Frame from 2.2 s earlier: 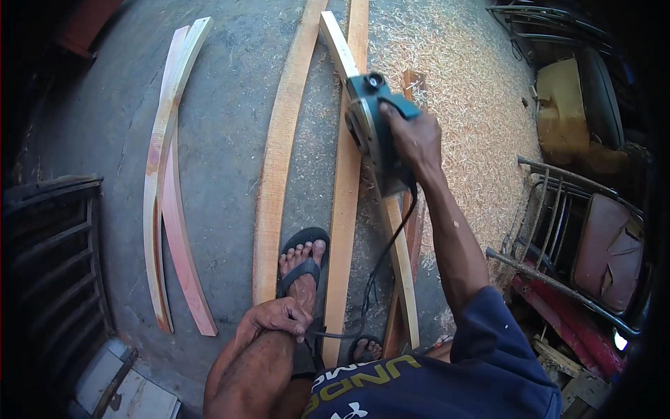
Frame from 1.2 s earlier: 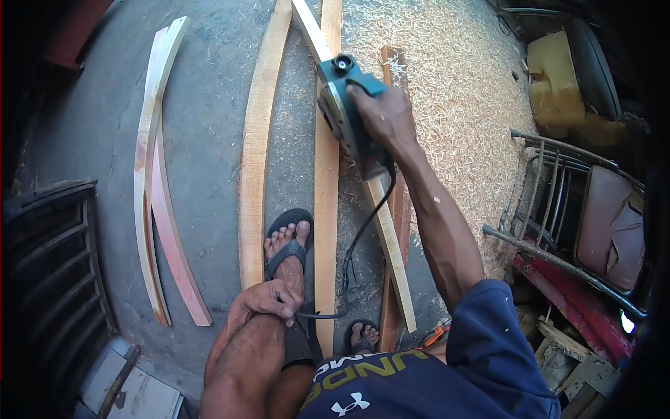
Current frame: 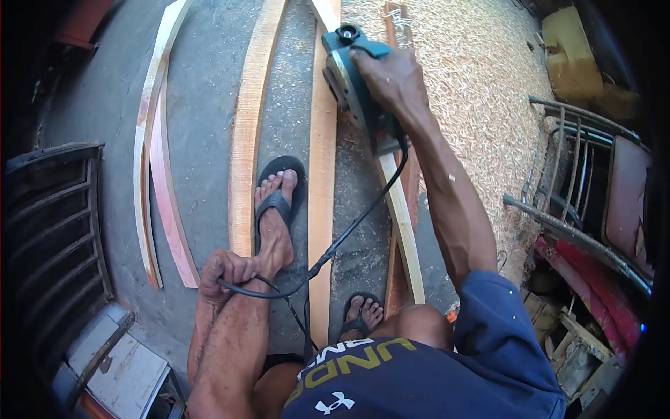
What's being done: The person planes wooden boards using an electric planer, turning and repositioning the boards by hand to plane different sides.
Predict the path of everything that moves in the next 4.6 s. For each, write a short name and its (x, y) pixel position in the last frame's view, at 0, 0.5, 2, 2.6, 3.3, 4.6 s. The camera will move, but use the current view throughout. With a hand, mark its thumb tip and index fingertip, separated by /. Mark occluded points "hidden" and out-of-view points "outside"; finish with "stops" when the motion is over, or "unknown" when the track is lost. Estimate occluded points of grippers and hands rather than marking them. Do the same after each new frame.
teal electric planer: (359, 89) (416, 257) (374, 129) (429, 322) (398, 166) (457, 337)
pale cream wooden board: (381, 147) (381, 147) (381, 147) (381, 147) (381, 147) (369, 113)
black power cord: (319, 264) (391, 403) (346, 308) (375, 370) (349, 309) (381, 380)
left hand: (279, 328)/(282, 306) (369, 416)/(371, 385) (289, 288)/(280, 305) (281, 344)/(271, 358) (289, 296)/(280, 313) (385, 203)/(401, 199)
right hand: (354, 53)/(372, 77) (420, 276)/(428, 272) (375, 106)/(389, 119) (425, 344)/(434, 341) (405, 145)/(415, 164) (465, 348)/(462, 345)

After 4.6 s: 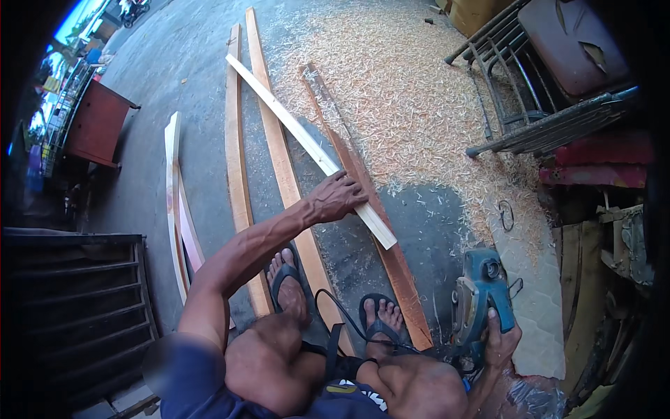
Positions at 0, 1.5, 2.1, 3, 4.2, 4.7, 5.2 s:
teal electric planer: (482, 304) (449, 263) (483, 286) (463, 280) (337, 215) (298, 156) (305, 172)
pale cream wooden board: (312, 149) (184, 227) stops
reddish wooden board: (371, 197) (371, 197) (325, 178) (273, 152) (295, 141) (281, 126) (257, 128)
left hand: (351, 208)/(363, 199) (360, 231)/(337, 230) (307, 127)/(316, 133) (252, 121)/(266, 121) (284, 104)/(259, 99) (257, 101)/(257, 102) (276, 220)/(283, 223)
right hand: (493, 310)/(494, 312) (458, 271)/(469, 267) (492, 298)/(495, 297) (471, 292)/(481, 291) (338, 233)/(355, 230) (293, 154)/(311, 158) (309, 174)/(324, 176)

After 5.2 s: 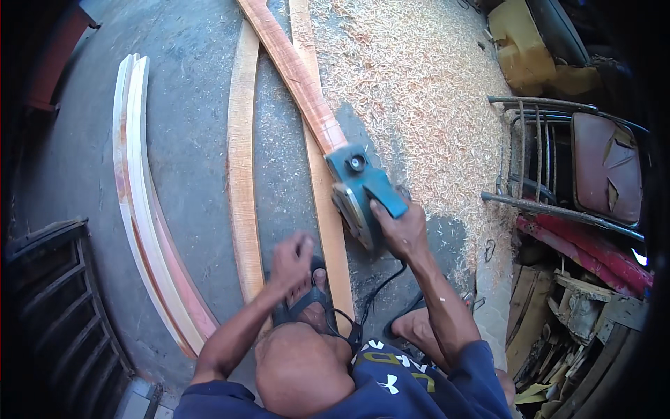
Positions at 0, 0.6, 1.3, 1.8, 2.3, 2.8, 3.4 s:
teal electric planer: (363, 194) (327, 118) (381, 250) (306, 86) (389, 240) (318, 91) (383, 242)
black power cord: (368, 302) (378, 279) (336, 326) (304, 237) (332, 317) (310, 234) (361, 341)
left hand: (307, 239)/(311, 240) (344, 322)/(337, 325) (250, 287)/(257, 313) (244, 273)/(260, 297) (252, 279)/(268, 297) (250, 277)/(265, 295) (273, 198)/(272, 210)
right hand: (376, 204)/(383, 203) (328, 94)/(341, 115) (392, 270)/(399, 269) (306, 62)/(320, 82) (399, 252)/(404, 248) (321, 63)/(333, 83) (393, 260)/(401, 257)

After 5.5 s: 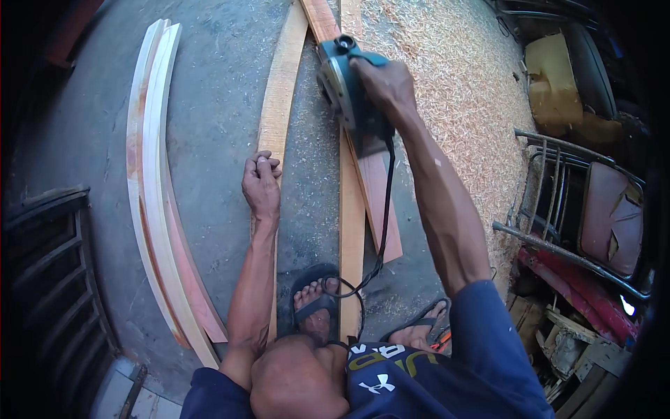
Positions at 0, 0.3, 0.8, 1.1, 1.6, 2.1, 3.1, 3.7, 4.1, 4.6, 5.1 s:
teal electric planer: (354, 92) (357, 127) (420, 286) (440, 263) (371, 184) (311, 25) (340, 101) (334, 81) (307, 10) outside (312, 38)
reddish wooden board: (359, 120) (359, 120) (341, 101) (348, 164) (352, 136) stops
black power cord: (377, 267) (377, 267) (377, 267) (377, 267) (377, 267) (377, 267) (379, 255) (360, 232) (329, 143) (311, 92) (340, 190)
left hand: (257, 158)/(265, 154) (249, 172)/(255, 167) (369, 121)/(333, 88) (369, 227)/(342, 193) (252, 176)/(242, 167) (251, 192)/(252, 185) (327, 277)/(322, 266) (309, 260)/(296, 267) (306, 201)/(297, 207) (298, 170)/(287, 178) (290, 181)/(281, 188)
right hand: (359, 75)/(368, 95) (365, 109)/(372, 126) (432, 302)/(432, 304) (450, 277)/(449, 277) (371, 185)/(382, 189) outside/(324, 12) (339, 85)/(350, 106) (336, 58)/(348, 78) outside outside (302, 11)/(317, 25)

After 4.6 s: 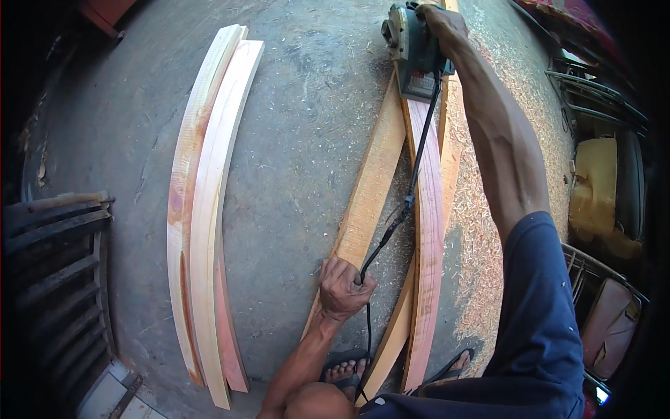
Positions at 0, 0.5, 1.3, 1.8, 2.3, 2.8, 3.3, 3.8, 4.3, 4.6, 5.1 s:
teal electric planer: (416, 48) (416, 133) (427, 187) (437, 202) (428, 183) (418, 182) (427, 179) (417, 189) (422, 169) stops
black power cord: (406, 207) (443, 351) hidden hidden (386, 347) (403, 377) (411, 375) (406, 378) (416, 360) (410, 357) (411, 356)
left hand: (364, 272)/(353, 282) (353, 281)/(342, 286) (368, 220)/(353, 217) (377, 190)/(362, 186) (323, 300)/(315, 295) (333, 305)/(327, 299) (333, 304)/(327, 298) (332, 307)/(327, 302) (326, 302)/(319, 295) (319, 299)/(310, 292) (319, 298)/(309, 293)
right hand: (416, 11)/(419, 22) (418, 98)/(422, 115) (454, 339)/(458, 335) (445, 305)/(446, 302) (419, 174)/(413, 177) (419, 167)/(421, 168) (419, 161)/(417, 173) (419, 167)/(421, 181) (418, 162)/(416, 161) (418, 166)/(410, 159) (414, 163)/(407, 156)

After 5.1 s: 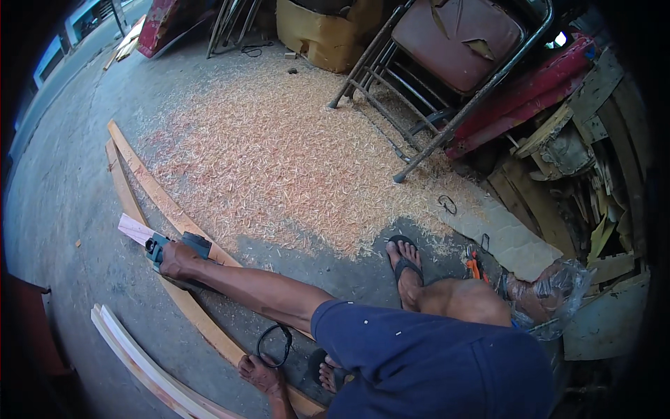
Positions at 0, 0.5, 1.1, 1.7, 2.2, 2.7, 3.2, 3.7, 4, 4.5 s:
teal electric planer: (176, 256) (181, 252) (185, 258) (185, 260) (186, 257) (218, 249) (212, 231) (209, 235) (213, 248) (338, 307)
black power cord: (287, 335) (283, 338) (303, 331) (301, 323) (298, 319) (307, 326) (297, 328) (298, 331) (315, 333) (361, 368)
left hand: (264, 355)/(256, 359) (275, 354)/(269, 357) (294, 353)/(286, 354) (292, 347)/(285, 348) (290, 345)/(283, 345) (290, 347)/(282, 346) (289, 346)/(282, 348) (290, 349)/(283, 351) (288, 350)/(282, 352) (304, 366)/(297, 369)
right hand: (168, 263)/(170, 260) (169, 263)/(172, 258) (173, 263)/(183, 258) (169, 258)/(185, 249) (167, 257)/(182, 248) (193, 241)/(209, 237) (190, 223)/(204, 223) (190, 227)/(201, 227) (203, 243)/(217, 242) (359, 319)/(357, 310)

